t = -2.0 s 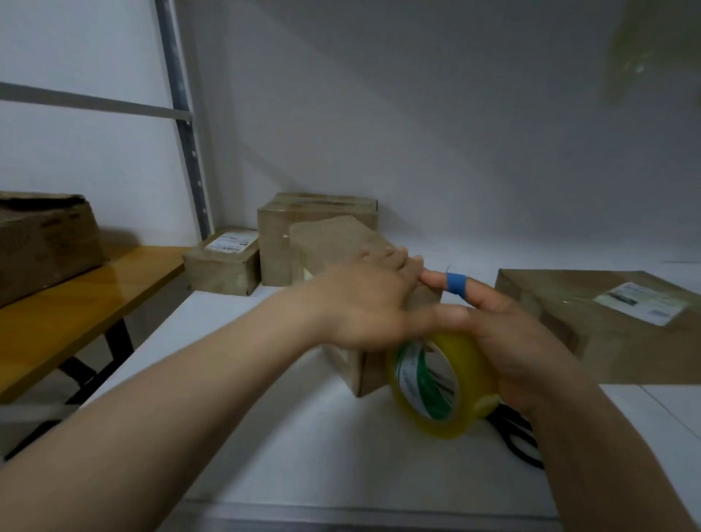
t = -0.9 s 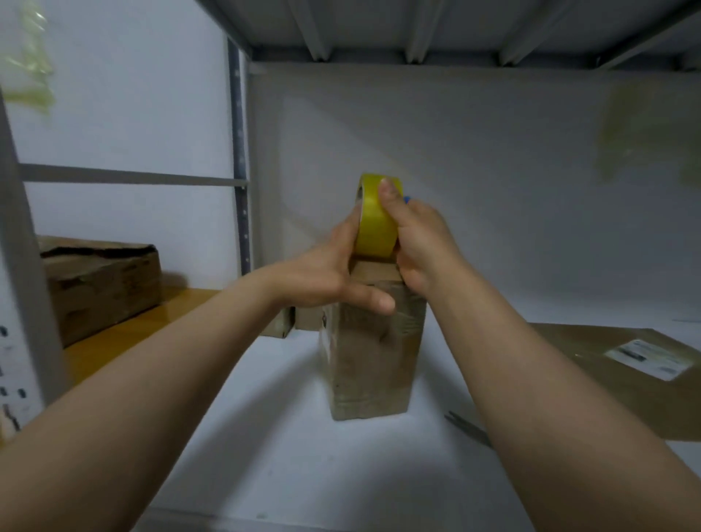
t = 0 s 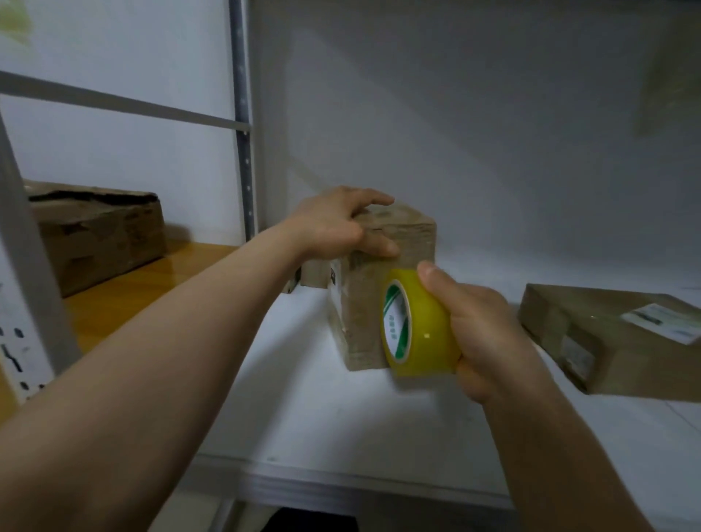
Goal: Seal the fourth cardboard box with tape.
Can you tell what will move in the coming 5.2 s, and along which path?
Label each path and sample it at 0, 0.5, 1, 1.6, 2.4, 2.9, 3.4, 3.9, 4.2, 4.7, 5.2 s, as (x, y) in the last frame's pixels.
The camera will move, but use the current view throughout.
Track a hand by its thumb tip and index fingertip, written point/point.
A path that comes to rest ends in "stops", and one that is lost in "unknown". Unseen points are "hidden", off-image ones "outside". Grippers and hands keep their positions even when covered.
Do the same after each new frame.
cardboard box with black-marked shipping label: (378, 285) (383, 275) (409, 349) (404, 344) (413, 347) (418, 303) (395, 306) (379, 294) (384, 292) (392, 277) (392, 273)
roll of yellowish packing tape: (418, 322) (428, 299) (419, 236) (536, 325) (515, 414) (524, 256) (420, 162) (460, 209) (454, 320) (410, 314) (373, 306)
left hand: (395, 243)/(393, 193) (391, 208)/(386, 195) (384, 270)/(398, 256) (385, 274)/(394, 248) (460, 374)/(458, 279) (432, 246)/(431, 253) (420, 268)/(401, 151) (390, 253)/(366, 169) (392, 249)/(373, 176) (382, 234)/(406, 208) (399, 253)/(386, 222)
right hand: (412, 265)/(404, 292) (420, 241)/(397, 262) (416, 184)/(398, 224) (548, 258)/(509, 289) (512, 351)/(499, 367) (539, 228)/(500, 237) (434, 99)/(407, 149) (450, 125)/(437, 162) (454, 259)/(439, 289) (404, 268)/(391, 291) (386, 234)/(394, 203)

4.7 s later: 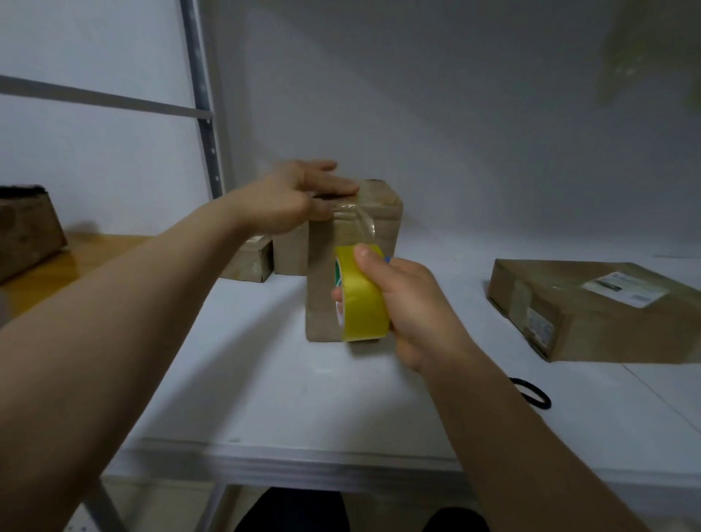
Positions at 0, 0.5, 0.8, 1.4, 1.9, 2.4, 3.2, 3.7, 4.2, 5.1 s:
cardboard box with black-marked shipping label: (350, 258) (350, 254) (356, 241) (351, 255) (352, 252) (360, 247) stops
roll of yellowish packing tape: (361, 292) (332, 287) (354, 289) (353, 325) (344, 322) (342, 321) (341, 321) (339, 323) (337, 321) (332, 330)
black-handled scissors: (526, 392) (526, 392) (526, 392) (526, 392) (526, 392) (465, 388) (430, 363) (403, 290) (393, 288) (435, 332)
left hand: (335, 214)/(360, 188) (352, 233)/(343, 202) (358, 250)/(362, 256) (358, 269)/(359, 294) (350, 274)/(349, 276) (350, 277)/(352, 283) (348, 284)/(350, 292) (358, 280)/(351, 290) (352, 279)/(346, 287) (351, 288)/(341, 304)
right hand: (352, 246)/(343, 270) (341, 214)/(349, 183) (359, 209)/(363, 181) (339, 221)/(352, 181) (337, 220)/(351, 178) (466, 375)/(469, 371) (449, 372)/(447, 364) (412, 301)/(418, 300) (403, 303)/(405, 294) (451, 347)/(442, 334)

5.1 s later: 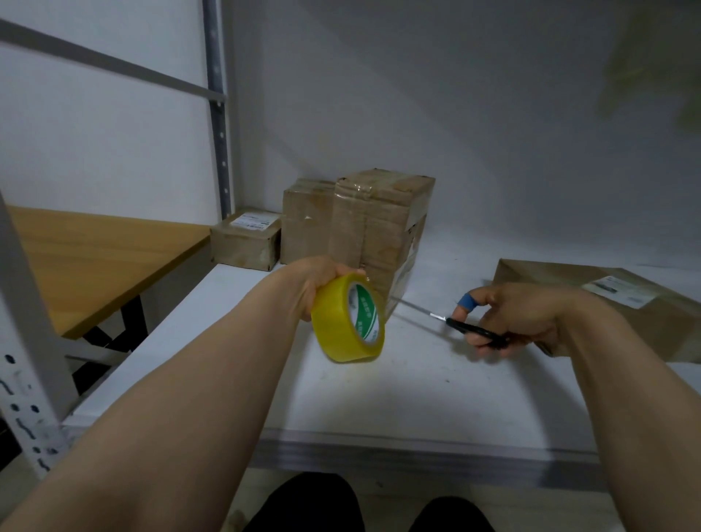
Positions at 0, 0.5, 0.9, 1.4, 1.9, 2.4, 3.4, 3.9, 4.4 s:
roll of yellowish packing tape: (348, 319) (337, 331) (324, 319) (341, 338) (366, 333) (300, 230) (239, 291) stops
black-handled scissors: (452, 324) (428, 354) stops
left hand: (371, 278)/(357, 295) (356, 286)/(352, 300) (344, 265)/(352, 272) (354, 282)/(348, 281) (370, 276)/(320, 266) (343, 260)/(326, 183) (379, 199)/(391, 172) (386, 227)/(362, 155) (377, 260)/(376, 162)
right hand: (468, 339)/(457, 326) (444, 359)/(430, 336) (342, 277)/(351, 291) (352, 316)/(334, 292) (365, 292)/(372, 281) (330, 222)/(344, 234) (397, 182)/(398, 176) (383, 230)/(438, 196) (371, 277)/(417, 227)

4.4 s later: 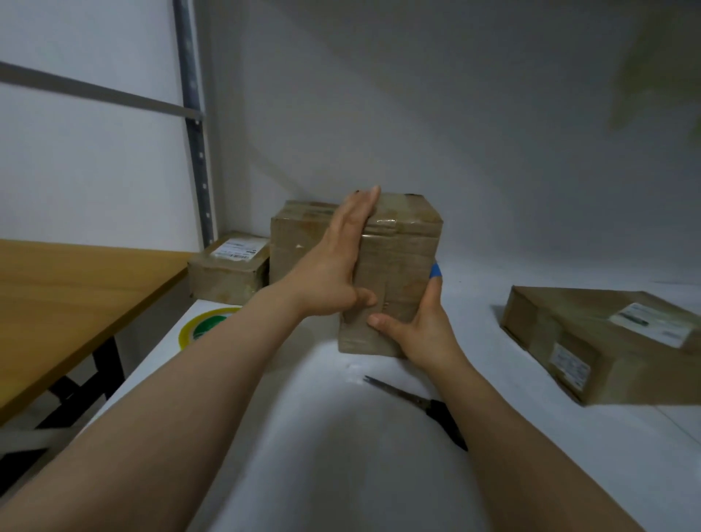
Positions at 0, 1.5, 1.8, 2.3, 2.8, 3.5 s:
cardboard box with black-marked shipping label: (390, 274) (392, 274) (402, 313) (406, 309) (455, 284) (441, 263)
left hand: (378, 300)/(373, 187) (403, 266)/(400, 197) (438, 291)/(457, 249) (399, 297)/(357, 239) (439, 267)/(431, 234) (413, 261)/(421, 209)
right hand: (371, 318)/(421, 257) (480, 263)/(440, 295) (470, 260)/(470, 238) (435, 312)/(448, 255) (465, 290)/(477, 239) (453, 269)/(469, 219)

